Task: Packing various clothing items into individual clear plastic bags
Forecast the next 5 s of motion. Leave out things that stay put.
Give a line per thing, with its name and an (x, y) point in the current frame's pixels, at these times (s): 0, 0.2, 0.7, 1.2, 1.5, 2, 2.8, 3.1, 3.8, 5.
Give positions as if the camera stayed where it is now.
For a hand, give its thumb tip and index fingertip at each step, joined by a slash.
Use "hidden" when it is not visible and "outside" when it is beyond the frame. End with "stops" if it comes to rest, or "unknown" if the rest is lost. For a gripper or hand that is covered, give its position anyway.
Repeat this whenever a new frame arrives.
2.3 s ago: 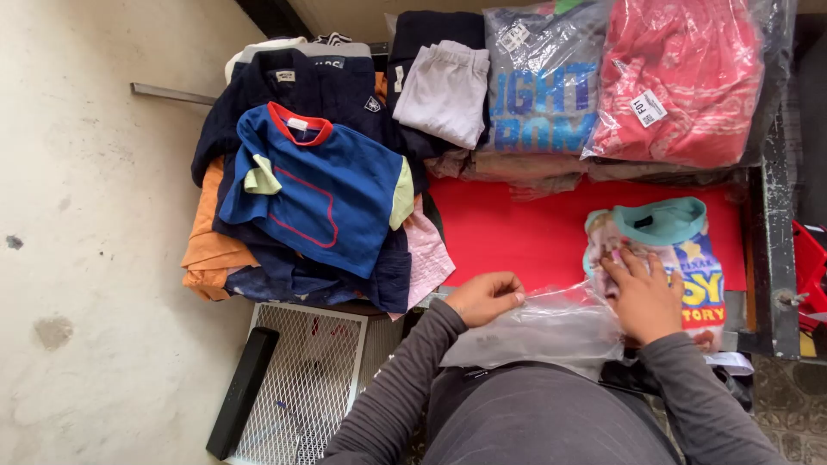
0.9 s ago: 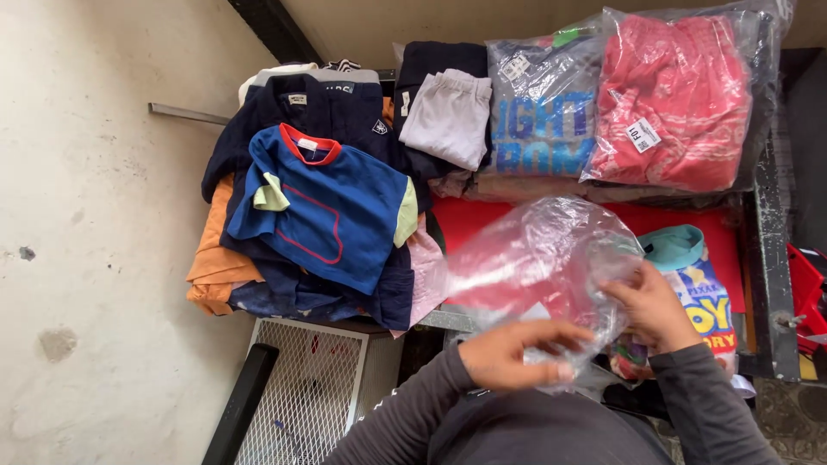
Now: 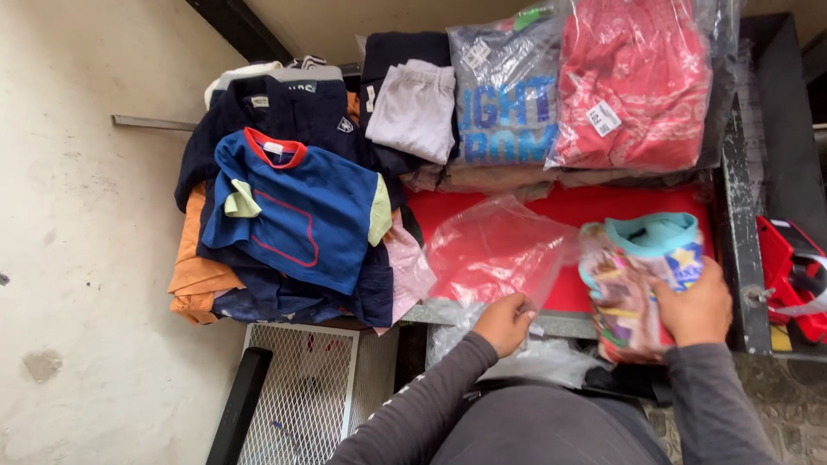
Toy Story print shirt: (645, 287) (646, 284) (671, 298) (671, 298) (671, 298) (671, 298) (621, 299) (620, 307) (655, 261) (575, 288)
clear plastic bag: (498, 258) (515, 252) (506, 305) (518, 275) (502, 258) (493, 266) (484, 261) (484, 261) (490, 262) (505, 253)
left hand: (532, 313)/(528, 312) (530, 299)/(536, 292) (490, 344)/(498, 328) (479, 273)/(470, 246) (455, 278)/(450, 271) (504, 325)/(491, 295) (530, 339)/(513, 302) (522, 341)/(520, 303) (484, 303)/(487, 261) (509, 300)/(508, 286)
right hand: (652, 281)/(701, 263) (643, 274)/(661, 262) (567, 301)/(566, 263) (564, 260)/(538, 240) (548, 258)/(553, 238) (550, 286)/(546, 261) (653, 296)/(672, 265) (621, 305)/(668, 276) (596, 291)/(669, 232) (558, 303)/(591, 276)

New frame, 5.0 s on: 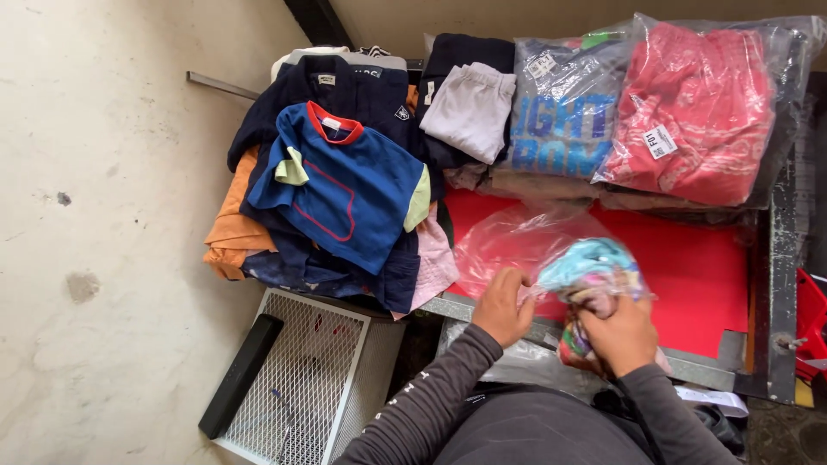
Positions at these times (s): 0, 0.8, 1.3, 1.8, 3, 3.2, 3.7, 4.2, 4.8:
Toy Story print shirt: (597, 297) (588, 290) (584, 273) (544, 269) (545, 270) (538, 277) (535, 284) (538, 282) (548, 275)
clear plastic bag: (530, 256) (554, 264) (559, 254) (533, 253) (535, 261) (530, 262) (528, 268) (531, 273) (541, 268)
left hand: (528, 300)/(530, 286) (533, 322)/(515, 294) (538, 335)/(547, 298) (510, 316)/(497, 288) (497, 323)/(494, 278) (485, 310)/(467, 275) (489, 325)/(465, 277) (481, 312)/(474, 297) (490, 309)/(495, 274)
right hand: (575, 312)/(611, 292) (557, 342)/(602, 297) (554, 308)/(574, 308) (531, 326)/(529, 305) (559, 318)/(560, 283) (543, 330)/(558, 329) (577, 338)/(585, 284) (581, 338)/(589, 309) (540, 333)/(577, 291)

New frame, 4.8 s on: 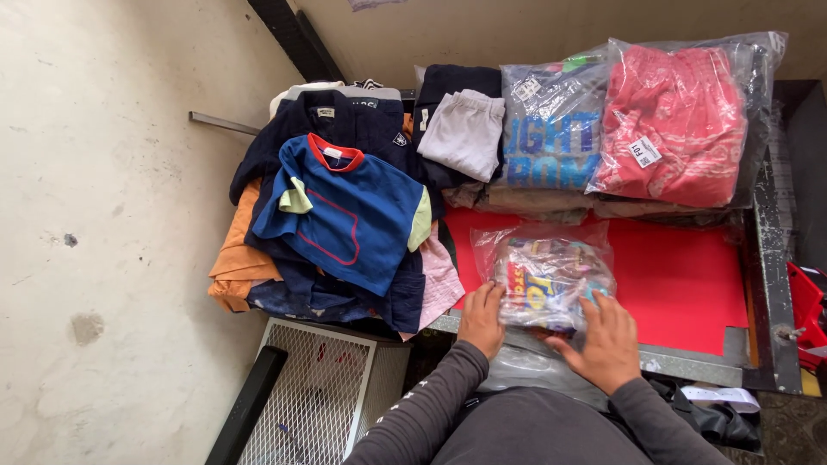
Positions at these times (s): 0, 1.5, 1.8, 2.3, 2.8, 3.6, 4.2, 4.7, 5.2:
Toy Story print shirt: (553, 284) (553, 273) (553, 273) (561, 280) (584, 248) (571, 262) (571, 262) (570, 285) (569, 289)
clear plastic bag: (545, 278) (550, 275) (550, 275) (557, 287) (586, 259) (572, 279) (575, 276) (571, 291) (571, 292)
left hand: (499, 321)/(501, 286) (541, 324)/(525, 271) (541, 340)/(526, 282) (543, 342)/(523, 282) (487, 297)/(491, 286) (501, 310)/(505, 293) (493, 315)/(481, 275) (506, 300)/(504, 297) (502, 263)/(508, 268)
right hand: (550, 342)/(583, 297) (551, 314)/(580, 261) (548, 326)/(567, 274) (585, 306)/(594, 304) (513, 318)/(522, 289) (649, 317)/(670, 309) (649, 343)/(668, 305) (645, 332)/(638, 321) (648, 300)/(639, 296)

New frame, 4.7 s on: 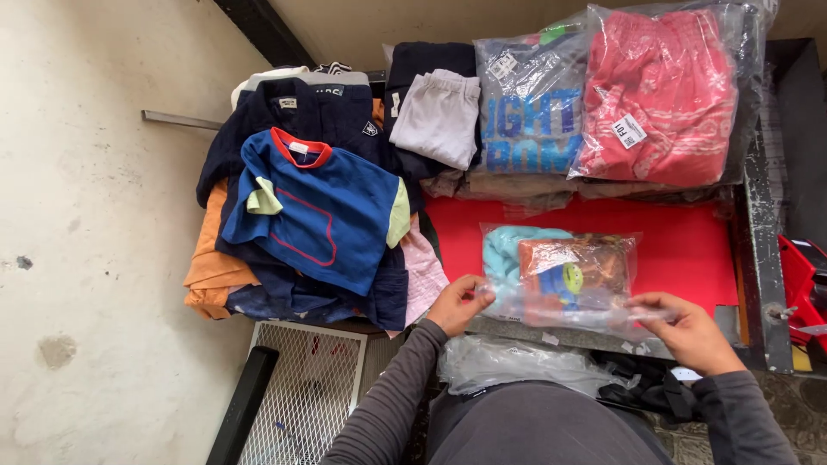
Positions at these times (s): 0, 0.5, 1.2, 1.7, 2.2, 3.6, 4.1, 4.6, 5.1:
Toy Story print shirt: (558, 274) (558, 277) (560, 271) (560, 271) (560, 271) (560, 271) (575, 251) (527, 265) (524, 269)
clear plastic bag: (560, 282) (559, 281) (562, 280) (562, 272) (561, 270) (561, 270) (575, 253) (528, 270) (524, 273)
left hand: (492, 294)/(491, 290) (487, 255)/(494, 259) (478, 238)/(485, 240) (559, 288)/(548, 244) (549, 271)/(543, 236) (547, 264)/(541, 236) (503, 265)/(455, 238) (513, 295)/(499, 288) (515, 297)/(508, 288)
right hand: (636, 319)/(629, 307) (639, 284)/(630, 280) (631, 286)/(624, 281) (634, 244)/(644, 242) (579, 260)/(584, 234) (581, 258)/(579, 227) (587, 288)/(606, 256) (559, 299)/(582, 268) (547, 300)/(557, 285)

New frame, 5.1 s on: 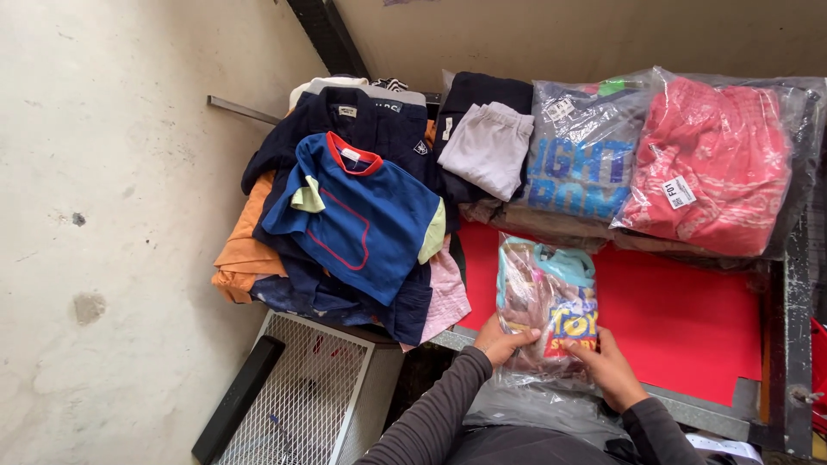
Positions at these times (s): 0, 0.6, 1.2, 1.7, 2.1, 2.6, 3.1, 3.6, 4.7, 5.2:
Toy Story print shirt: (548, 306) (540, 304) (496, 132) (495, 139) stops
clear plastic bag: (548, 310) (540, 308) (494, 135) stops
blue T-shirt with red collar: (359, 217) (359, 217) (354, 207) (459, 257) (574, 338) (582, 309) (591, 333) (574, 328) (580, 315) (578, 315)
left hand: (537, 333)/(530, 322) (525, 332)/(507, 313) (433, 196)/(394, 177) (518, 311)/(524, 308) (511, 330)/(506, 319) (486, 335)/(478, 306) (513, 319)/(513, 293) (524, 317)/(536, 293) (509, 303)/(504, 306) (491, 317)/(488, 318)
right hand: (567, 341)/(577, 328) (556, 355)/(569, 335) (512, 178)/(546, 152) (537, 296)/(538, 287) (644, 313)/(655, 300) (577, 359)/(583, 313) (644, 350)/(649, 351) (619, 351)/(624, 336) (641, 336)/(639, 343) (652, 349)/(650, 352)

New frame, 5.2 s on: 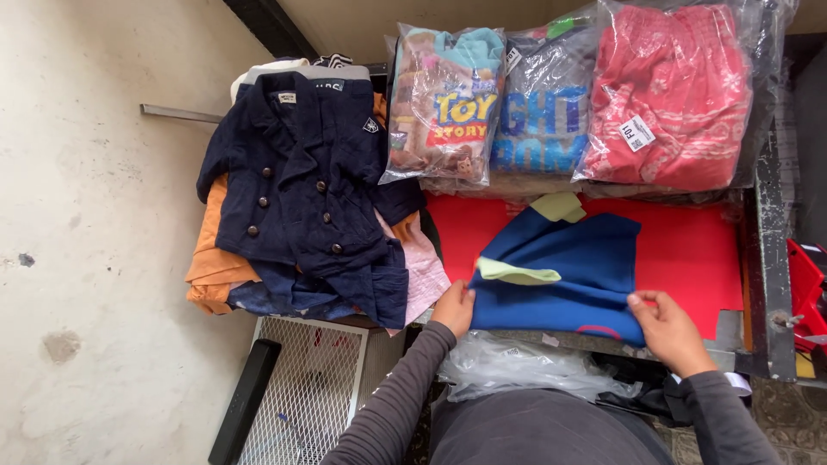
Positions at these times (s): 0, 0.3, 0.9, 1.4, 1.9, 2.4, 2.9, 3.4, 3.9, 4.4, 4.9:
blue T-shirt with red collar: (558, 275) (555, 281) (555, 283) (543, 304) (549, 299) (527, 298) (544, 296) (553, 297) (537, 96) (537, 104) (537, 104)
navy double-breasted jacket: (301, 176) (301, 176) (301, 176) (301, 176) (301, 176) (301, 176) (301, 176) (301, 176) (301, 176) (311, 205) (477, 281)
left hand: (472, 291)/(469, 292) (492, 286)/(468, 260) (531, 232)/(506, 204) (489, 287)/(489, 272) (492, 334)/(504, 299) (505, 297)/(478, 277) (509, 282)/(509, 271) (526, 281)/(510, 268) (419, 135)/(410, 119) (392, 251)/(379, 237) (489, 322)/(492, 309)
right hand: (632, 299)/(632, 301) (599, 322)/(624, 293) (603, 244)/(609, 217) (613, 301)/(599, 283) (589, 313)/(631, 310) (548, 303)/(562, 269) (565, 310)/(561, 274) (576, 304)/(591, 285) (572, 128)/(629, 73) (499, 270)/(492, 271) (557, 272)/(565, 265)

